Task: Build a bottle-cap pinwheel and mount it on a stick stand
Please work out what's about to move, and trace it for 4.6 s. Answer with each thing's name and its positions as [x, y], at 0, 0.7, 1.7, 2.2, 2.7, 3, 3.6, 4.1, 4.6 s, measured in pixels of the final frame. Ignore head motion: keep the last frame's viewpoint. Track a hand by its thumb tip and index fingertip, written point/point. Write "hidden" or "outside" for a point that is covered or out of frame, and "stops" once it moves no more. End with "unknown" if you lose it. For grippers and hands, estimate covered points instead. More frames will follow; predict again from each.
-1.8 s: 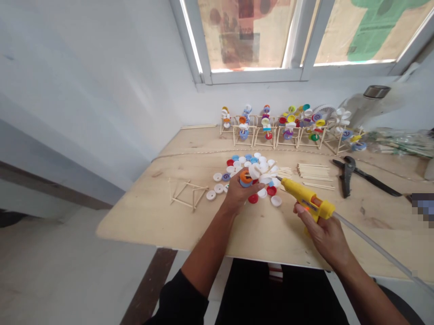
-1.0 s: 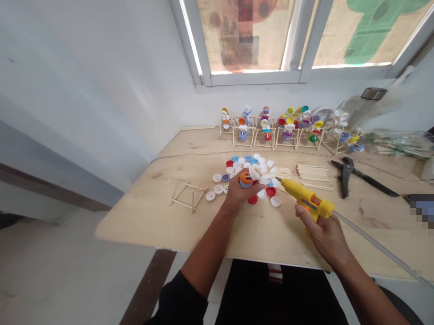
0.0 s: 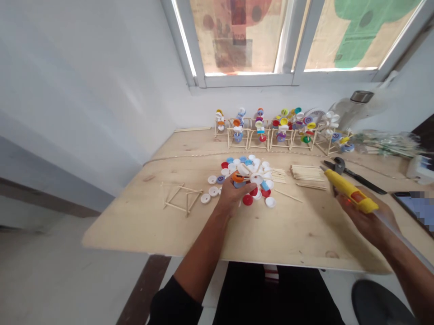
yellow hot glue gun: [349, 190] [351, 195] [349, 201] stops
bottle-cap pinwheel: [253, 180] [249, 176] [248, 177] [254, 181] [256, 184] [256, 184] [258, 184] [257, 184] [264, 194]
white bottle cap: [271, 201] [271, 201] [270, 202] [284, 183] [273, 180] [274, 184] [274, 185] [274, 186] [277, 198]
left hand: [257, 186]/[251, 179] [251, 180]/[245, 173] [250, 179]/[246, 174] [256, 184]/[252, 178] [258, 186]/[254, 181] [258, 186]/[255, 181] [258, 186]/[257, 182] [260, 185]/[258, 185] [267, 200]/[258, 195]
right hand: [343, 200]/[346, 198] [356, 205]/[349, 195] [270, 204]/[272, 201] [285, 186]/[285, 183] [277, 185]/[275, 183] [276, 189]/[273, 184] [274, 190]/[273, 186] [274, 192]/[273, 188] [280, 193]/[277, 193]

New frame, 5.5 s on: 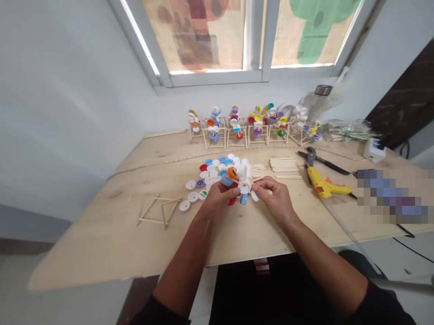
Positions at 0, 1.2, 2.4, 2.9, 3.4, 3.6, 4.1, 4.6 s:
yellow hot glue gun: [321, 185] [321, 185] [318, 184] [320, 182] [284, 190] [277, 190] [272, 190] [272, 190]
bottle-cap pinwheel: [242, 185] [223, 176] [231, 178] stops
white bottle cap: [254, 195] [234, 192] [243, 190] [244, 188] hidden hidden hidden hidden
red bottle cap: hidden [245, 189] [262, 201] stops
left hand: [242, 191]/[242, 186] [222, 176]/[223, 175] [232, 181]/[231, 181] [233, 182]/[231, 178] [237, 182]/[231, 177] [238, 183]/[231, 179] [240, 186]/[231, 177] [239, 187]/[231, 177]
right hand: [252, 186]/[252, 190] [249, 190]/[248, 187] [323, 189]/[319, 181] [328, 192]/[325, 181] [276, 200]/[275, 195] [267, 201]/[266, 196] stops

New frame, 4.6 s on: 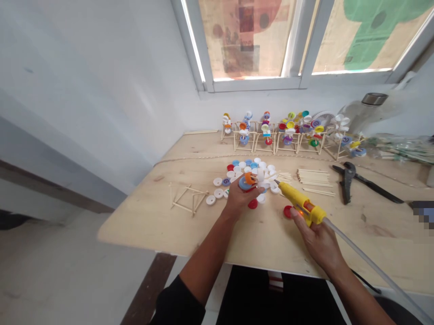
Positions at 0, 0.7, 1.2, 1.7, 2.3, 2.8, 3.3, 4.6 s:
yellow hot glue gun: [301, 202] [303, 202] [301, 202] [357, 195] [363, 201] [364, 207] stops
red bottle cap: [288, 211] [288, 211] [288, 211] [288, 211] [288, 211] [288, 211] [289, 211] [277, 189]
left hand: [266, 193]/[258, 181] [265, 191]/[258, 183] [263, 188]/[256, 182] [256, 183]/[252, 174] [253, 181]/[249, 176] [253, 181]/[249, 175] [257, 184]/[253, 179] [263, 189]/[263, 187]
right hand: [294, 210]/[293, 210] [294, 209]/[295, 209] [293, 210]/[294, 209] [351, 205]/[353, 201] [372, 211]/[363, 200] [374, 212]/[370, 198] [289, 214]/[288, 210] [281, 194]/[277, 193]

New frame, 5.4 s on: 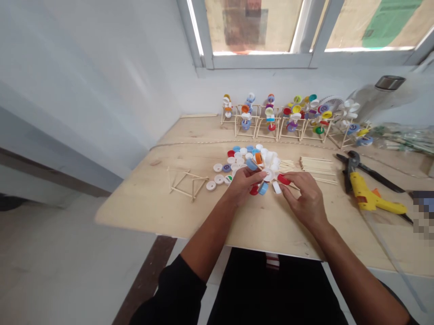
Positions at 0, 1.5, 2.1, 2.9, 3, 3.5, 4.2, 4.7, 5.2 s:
bottle-cap pinwheel: [267, 175] [271, 177] [273, 175] [278, 176] [279, 177] [280, 181] [278, 181] [274, 182] [263, 180]
white bottle cap: [277, 188] [278, 190] [282, 189] [286, 190] [287, 191] [287, 192] [284, 193] [280, 196] [271, 194]
red bottle cap: [283, 180] [289, 183] [291, 183] [296, 185] [296, 185] [297, 188] [296, 190] [291, 192] [282, 190]
left hand: [267, 175]/[266, 175] [272, 177]/[270, 176] [269, 175]/[271, 174] [277, 181]/[274, 175] [280, 182]/[275, 177] [284, 181]/[276, 180] [280, 181]/[273, 180] [277, 186]/[270, 182] [264, 183]/[259, 180]
right hand: [282, 186]/[280, 181] [283, 188]/[279, 186] [285, 188]/[284, 183] [288, 186]/[288, 182] [288, 186]/[288, 182] [287, 188]/[287, 184] [286, 189]/[285, 186] [283, 191]/[282, 188] [288, 193]/[287, 184]

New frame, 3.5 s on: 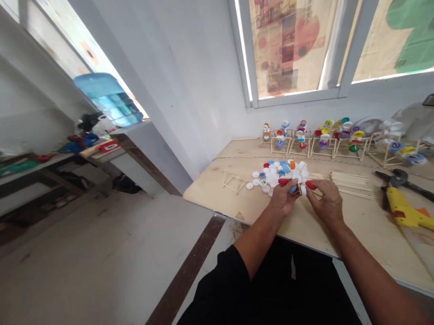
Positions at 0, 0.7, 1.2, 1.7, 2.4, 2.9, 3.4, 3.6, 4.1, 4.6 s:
bottle-cap pinwheel: [298, 180] [297, 180] [293, 180] [285, 179] [281, 193] [282, 194] [284, 195] [285, 195] [250, 180] [264, 172]
white bottle cap: [303, 189] [302, 190] [298, 191] [291, 190] [285, 204] [286, 206] [287, 207] [287, 207] [256, 189] hidden
red bottle cap: [311, 185] [309, 186] [306, 188] [298, 184] [293, 201] [294, 202] [296, 205] [296, 204] [261, 185] [273, 178]
left hand: [299, 179]/[295, 180] [298, 180]/[293, 180] [294, 182]/[291, 181] [286, 181]/[282, 179] [281, 194]/[278, 191] [282, 196]/[281, 192] [283, 197]/[283, 193] [285, 199]/[284, 195] [254, 182]/[251, 182] [269, 174]/[265, 175]
right hand: [306, 188]/[307, 186] [305, 189]/[304, 187] [303, 190]/[301, 188] [305, 191]/[304, 183] [317, 188]/[315, 189] [318, 187]/[316, 189] [318, 187]/[316, 189] [318, 187]/[316, 189] [314, 188]/[312, 190] [314, 188]/[311, 190]

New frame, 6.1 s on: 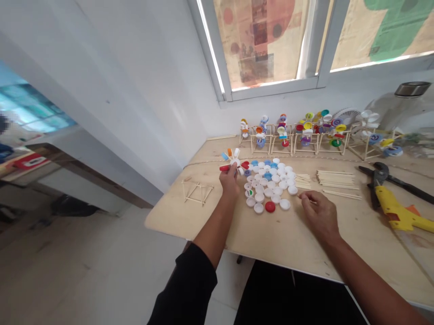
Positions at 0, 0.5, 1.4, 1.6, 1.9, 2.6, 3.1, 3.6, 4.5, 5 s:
bottle-cap pinwheel: [235, 162] [246, 156] [241, 155] [240, 155] [238, 156] stops
red bottle cap: [245, 166] [253, 162] [251, 159] [250, 159] stops
white bottle cap: [292, 190] [292, 190] [292, 190] [292, 190] [292, 190] [293, 182] [290, 179] stops
left hand: [239, 163]/[235, 166] [248, 156]/[243, 160] [241, 156]/[239, 156] [240, 155]/[239, 155] [238, 157]/[238, 156] stops
right hand: [303, 197]/[300, 198] [303, 197]/[299, 198] [305, 173]/[303, 172] [302, 177]/[299, 178] [299, 182]/[297, 185] [293, 186]/[294, 184] [291, 184]/[291, 180] [289, 185]/[290, 180] [287, 188]/[288, 188] [287, 203]/[287, 200]

